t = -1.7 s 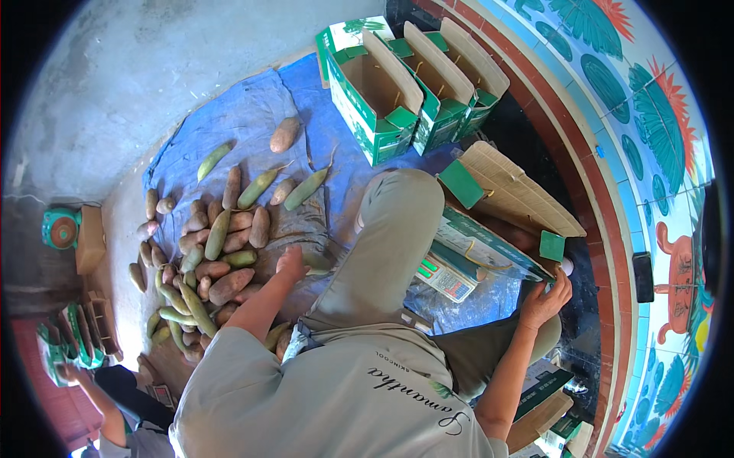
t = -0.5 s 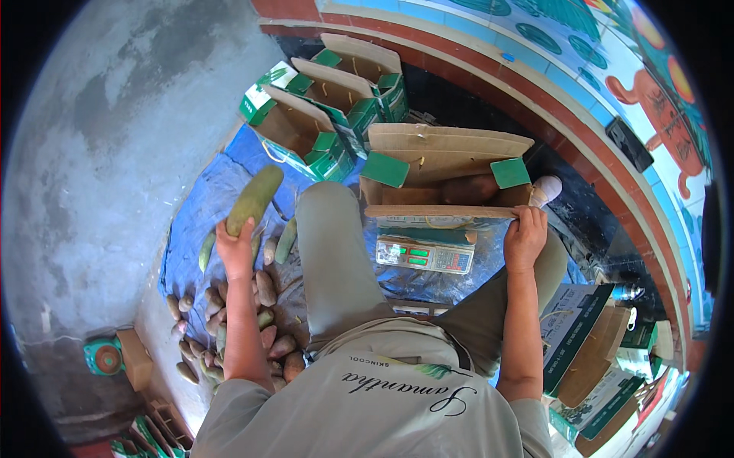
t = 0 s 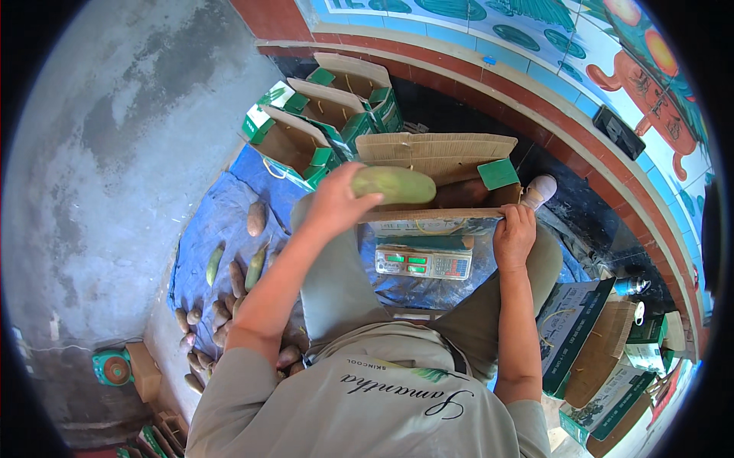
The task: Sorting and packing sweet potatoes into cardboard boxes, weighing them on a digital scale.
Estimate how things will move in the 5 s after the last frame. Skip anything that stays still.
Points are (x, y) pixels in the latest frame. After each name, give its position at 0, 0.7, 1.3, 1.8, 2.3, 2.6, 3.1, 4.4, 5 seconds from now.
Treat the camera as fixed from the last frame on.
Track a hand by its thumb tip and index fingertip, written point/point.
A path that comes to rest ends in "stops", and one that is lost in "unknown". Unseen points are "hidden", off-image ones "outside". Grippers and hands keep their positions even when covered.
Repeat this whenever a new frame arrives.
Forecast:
thick green radish: (393, 185) (409, 194) (415, 195) (438, 193) stops
long reddish sweet potato: (267, 357) (267, 357) (267, 357) (267, 357) (267, 357) (267, 357) (267, 357) (282, 348) (309, 311)
left hand: (378, 196)/(364, 170) (409, 204)/(405, 183) (412, 205)/(412, 187) (415, 193)/(415, 185) (282, 238)/(278, 232) (312, 334)/(309, 329) (294, 361)/(279, 348) (295, 360)/(269, 355) (309, 317)/(311, 318)

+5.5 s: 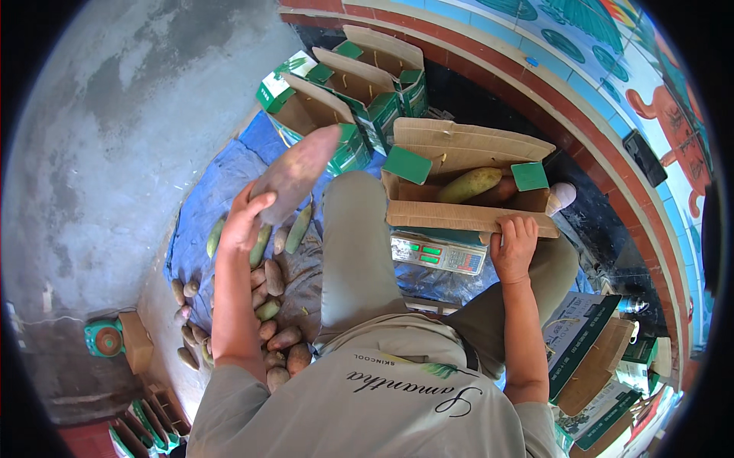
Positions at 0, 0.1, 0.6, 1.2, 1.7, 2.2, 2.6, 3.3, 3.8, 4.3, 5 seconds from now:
long reddish sweet potato: (295, 174) (336, 163) (443, 184) (428, 182) stops
large brown sweet potato: hidden hidden hidden hidden hidden (285, 385) (281, 374) (277, 366) (285, 309) (308, 154) (462, 177)
left hand: (275, 195)/(277, 180) (312, 176)/(306, 155) (439, 192)/(452, 173) (404, 171)/(402, 155) (291, 277)/(284, 273) (312, 360)/(303, 353) (295, 369)/(288, 362) (296, 376)/(284, 365) (292, 310)/(269, 292) (301, 168)/(275, 143) (456, 181)/(441, 156)
right hand: (503, 233)/(505, 224) (503, 233)/(504, 223) (501, 232)/(502, 222) (506, 231)/(506, 219) (514, 222)/(517, 203) (547, 212)/(573, 197) (547, 212)/(570, 192) (547, 216)/(565, 195) (527, 217)/(532, 193) (522, 231)/(524, 224) (517, 234)/(520, 227)

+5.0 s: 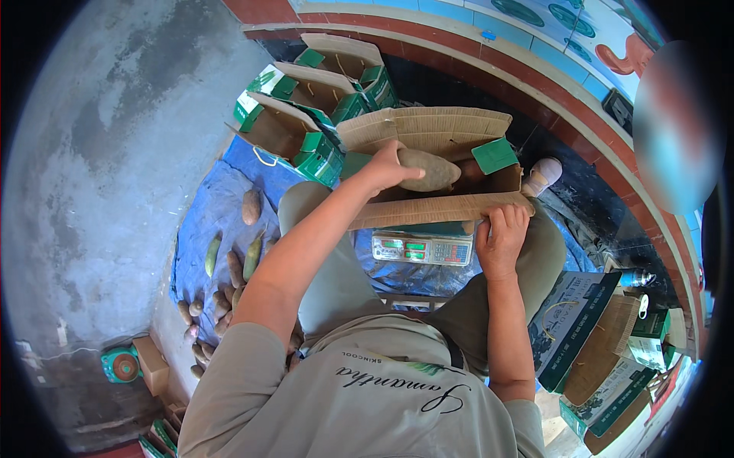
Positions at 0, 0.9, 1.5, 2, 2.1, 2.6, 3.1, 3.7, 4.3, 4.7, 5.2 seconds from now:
plump round sweet potato: (296, 368) (296, 368) (296, 368) (296, 365) (296, 366) (300, 359) (297, 364) (299, 363) (302, 355) (302, 351) (312, 318)
left hand: (422, 175)/(407, 152) (274, 236)/(272, 234) (316, 360)/(311, 353) (330, 362)/(316, 352) (324, 363)/(308, 356) (317, 364)/(299, 355) (321, 333)/(305, 319) (308, 330)/(293, 316) (303, 325)/(288, 312) (306, 317)/(292, 303) (322, 320)/(308, 309)
right hand: (491, 222)/(491, 215) (503, 211)/(508, 191) (510, 206)/(519, 188) (521, 208)/(527, 191) (520, 207)/(526, 191) (516, 213)/(520, 195) (509, 214)/(512, 197) (507, 214)/(509, 198) stops

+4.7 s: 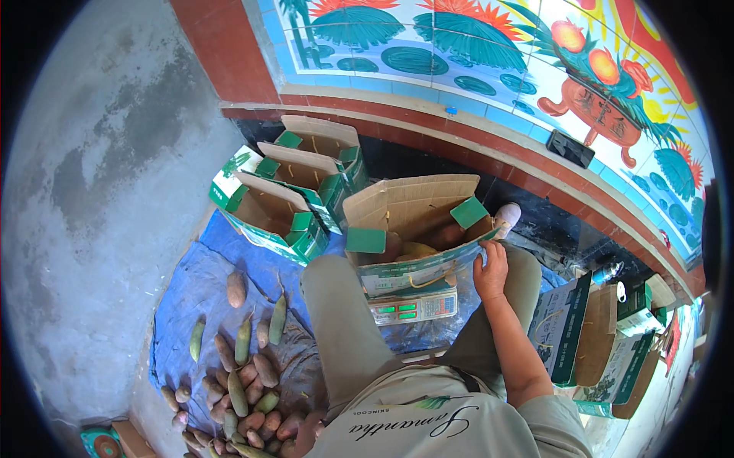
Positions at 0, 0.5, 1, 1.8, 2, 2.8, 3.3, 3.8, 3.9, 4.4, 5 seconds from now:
plump round sweet potato: (315, 425) (317, 392) (326, 400) (321, 403) (321, 403) (321, 403) (321, 403) hidden hidden hidden hidden
long tapered green radish: hidden hidden hidden (298, 452) (297, 452) (287, 419) (286, 356) (245, 301) (247, 275) (400, 237) (424, 243)
left hand: (307, 395)/(289, 383) (323, 395)/(304, 387) (329, 404)/(317, 400) (294, 446)/(273, 445) (290, 454)/outside (290, 407)/(294, 409) (276, 367)/(280, 369) (235, 329)/(233, 327) (230, 309)/(227, 303) (380, 234)/(373, 221) (277, 262)/(272, 248)
right hand: (485, 257)/(486, 244) (484, 261)/(486, 247) (496, 250)/(497, 237) (500, 245)/(500, 233) (501, 244)/(500, 232) (493, 252)/(493, 240) (486, 254)/(482, 234) (488, 260)/(484, 252) stops

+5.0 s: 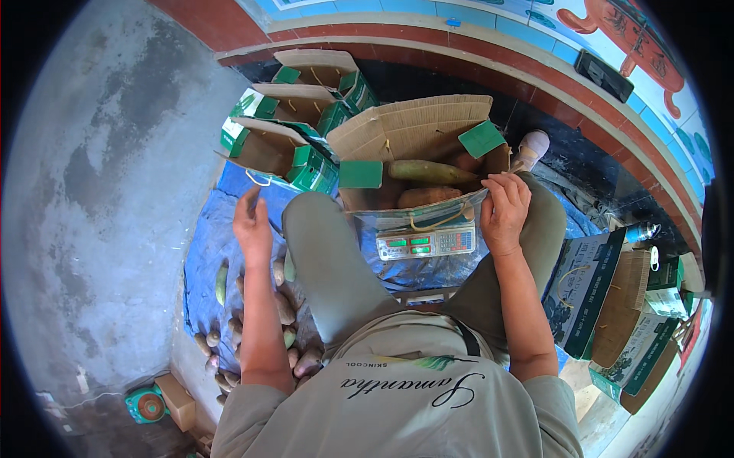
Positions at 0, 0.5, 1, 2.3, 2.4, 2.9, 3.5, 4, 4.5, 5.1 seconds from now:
open green cardboard box: (600, 298) (600, 298) (600, 298) (600, 298) (602, 295) (605, 294) (599, 299) (596, 303) (591, 331) (565, 409)
left hand: (265, 204)/(260, 190) (319, 305)/(315, 301) (349, 335)/(344, 326) (265, 249)/(263, 241) (260, 239)/(257, 230) (257, 183)/(249, 168) (281, 167)/(265, 151) (282, 168)/(266, 152) (279, 169)/(266, 154) (278, 178)/(263, 161)
right hand: (494, 197)/(490, 183) (513, 190)/(522, 165) (510, 187)/(515, 162) (609, 263)/(624, 257) (605, 271)/(615, 269) (588, 237)/(593, 226) (570, 246)/(571, 246) (572, 246)/(573, 249) (557, 284)/(560, 282) (528, 374)/(531, 372)

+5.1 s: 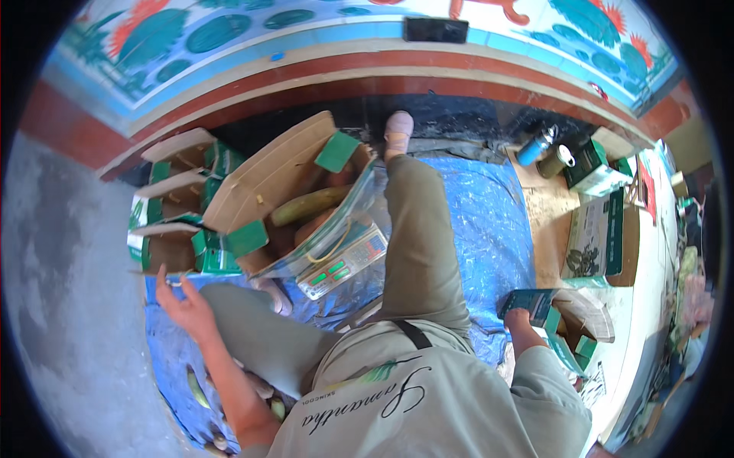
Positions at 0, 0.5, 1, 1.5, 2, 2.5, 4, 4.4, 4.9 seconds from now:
large brown sweet potato: (313, 228) hidden hidden hidden hidden (458, 217) (488, 249) stops
long tapered green radish: (310, 206) (310, 206) (310, 206) (310, 206) (326, 195) (474, 200) (532, 209) stops
open green cardboard box with yellow handles: (300, 204) (300, 204) (291, 192) (285, 192) (310, 192) (462, 193) (496, 237) (503, 236) (503, 236)
left hand: (186, 276)/(168, 267) (208, 255)/(189, 245) (280, 252)/(268, 240) (272, 244)/(262, 244) (280, 232)/(271, 230) (424, 213)/(419, 213) (251, 187)/(252, 181) stops
right hand: (510, 323)/(512, 320) (499, 250)/(504, 241) (402, 168)/(402, 157) (287, 138)/(282, 133) (342, 146)/(341, 144) (508, 171)/(508, 171) (530, 218)/(532, 215) (495, 195)/(498, 180) (414, 216)/(418, 206)

